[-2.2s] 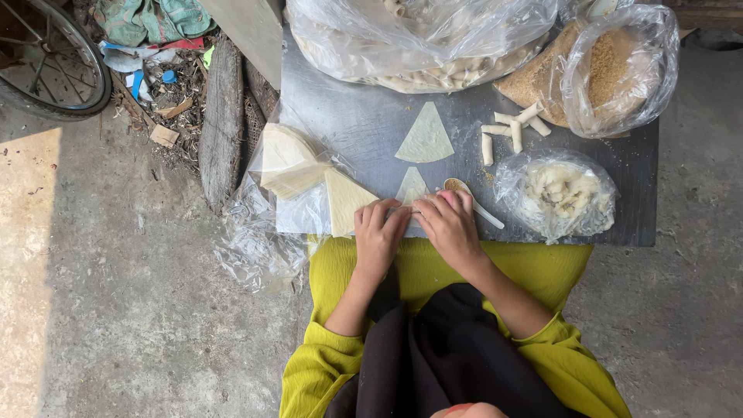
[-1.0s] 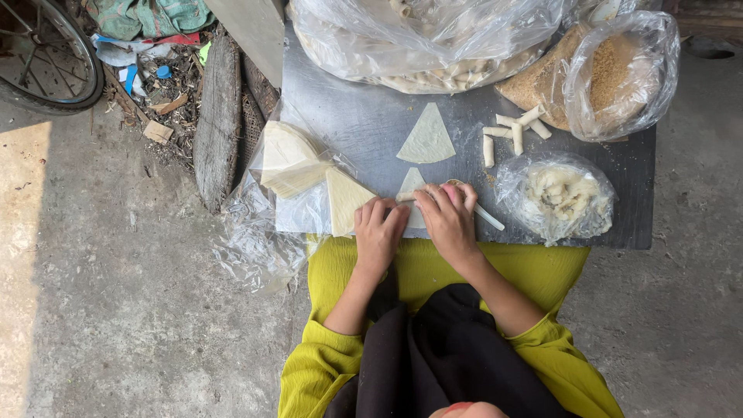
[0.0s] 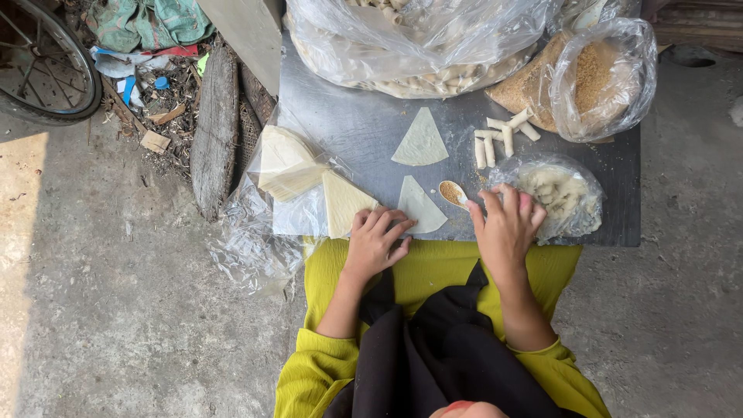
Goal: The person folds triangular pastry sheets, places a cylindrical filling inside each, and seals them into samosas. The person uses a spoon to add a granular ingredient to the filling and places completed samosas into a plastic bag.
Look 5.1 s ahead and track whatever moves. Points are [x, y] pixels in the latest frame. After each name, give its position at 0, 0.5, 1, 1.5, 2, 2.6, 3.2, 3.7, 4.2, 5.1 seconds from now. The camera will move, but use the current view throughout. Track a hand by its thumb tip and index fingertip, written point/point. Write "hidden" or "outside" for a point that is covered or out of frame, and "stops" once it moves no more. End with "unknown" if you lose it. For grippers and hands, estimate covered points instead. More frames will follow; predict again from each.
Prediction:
white plastic spoon: [462, 200] [525, 175] [577, 80] [618, 93] [435, 214] [431, 213] [433, 214] [432, 214] [460, 200] [461, 200]
right hand: [471, 201]/[483, 192] [536, 170]/[538, 166] [580, 92]/[583, 76] [641, 103]/[632, 90] [459, 217]/[449, 209] [457, 225]/[446, 209] [458, 220]/[450, 211] [456, 220]/[449, 210] [476, 207]/[476, 198] [431, 232]/[434, 224]

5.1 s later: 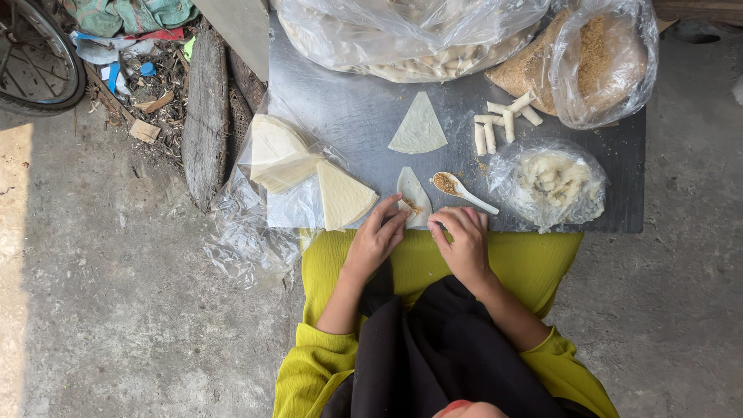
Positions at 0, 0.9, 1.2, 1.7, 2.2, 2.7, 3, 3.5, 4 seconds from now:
left hand: [402, 225]/[405, 212] [399, 226]/[405, 212] [401, 226]/[403, 215] [400, 219]/[397, 212] [403, 216]/[400, 207] [401, 211]/[399, 203] stops
right hand: [430, 223]/[433, 216] [427, 224]/[429, 208] [413, 232]/[416, 210] [415, 216]/[412, 206] [414, 212]/[411, 199] [410, 206]/[408, 194] [406, 207]/[407, 198] [408, 206]/[407, 193] [410, 212]/[409, 198]

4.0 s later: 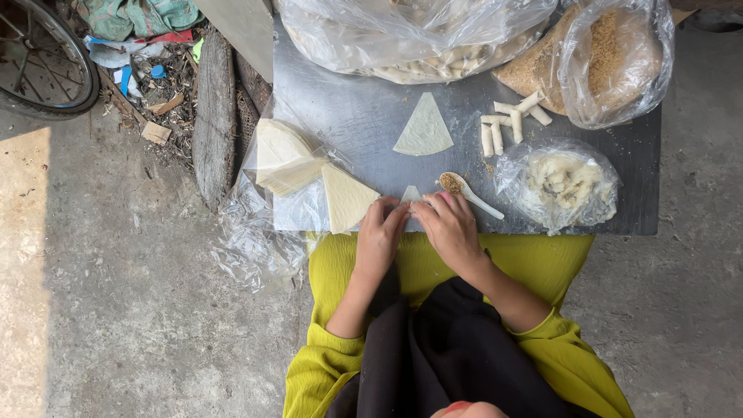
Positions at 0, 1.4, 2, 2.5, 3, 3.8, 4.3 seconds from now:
white plastic spoon: [468, 193] [468, 193] [468, 193] [465, 191] [472, 184] [441, 202] [438, 204]
triangular pastry sheet: [411, 199] [417, 185] [458, 168] [497, 152] stops
triangular pastry sheet: [424, 129] [424, 129] [416, 129] [427, 116] [426, 111] [427, 197] [426, 197]
left hand: [406, 217]/[405, 204] [421, 197]/[411, 171] [401, 178]/[403, 155] [418, 136]/[414, 130] [411, 126]/[410, 119] [409, 225]/[415, 214] [412, 224]/[415, 216]
right hand: [414, 216]/[413, 203] [434, 195]/[437, 176] [490, 150]/[509, 131] [471, 205]/[479, 192] [490, 191]/[489, 183] [454, 206]/[454, 196] [459, 207]/[448, 201]

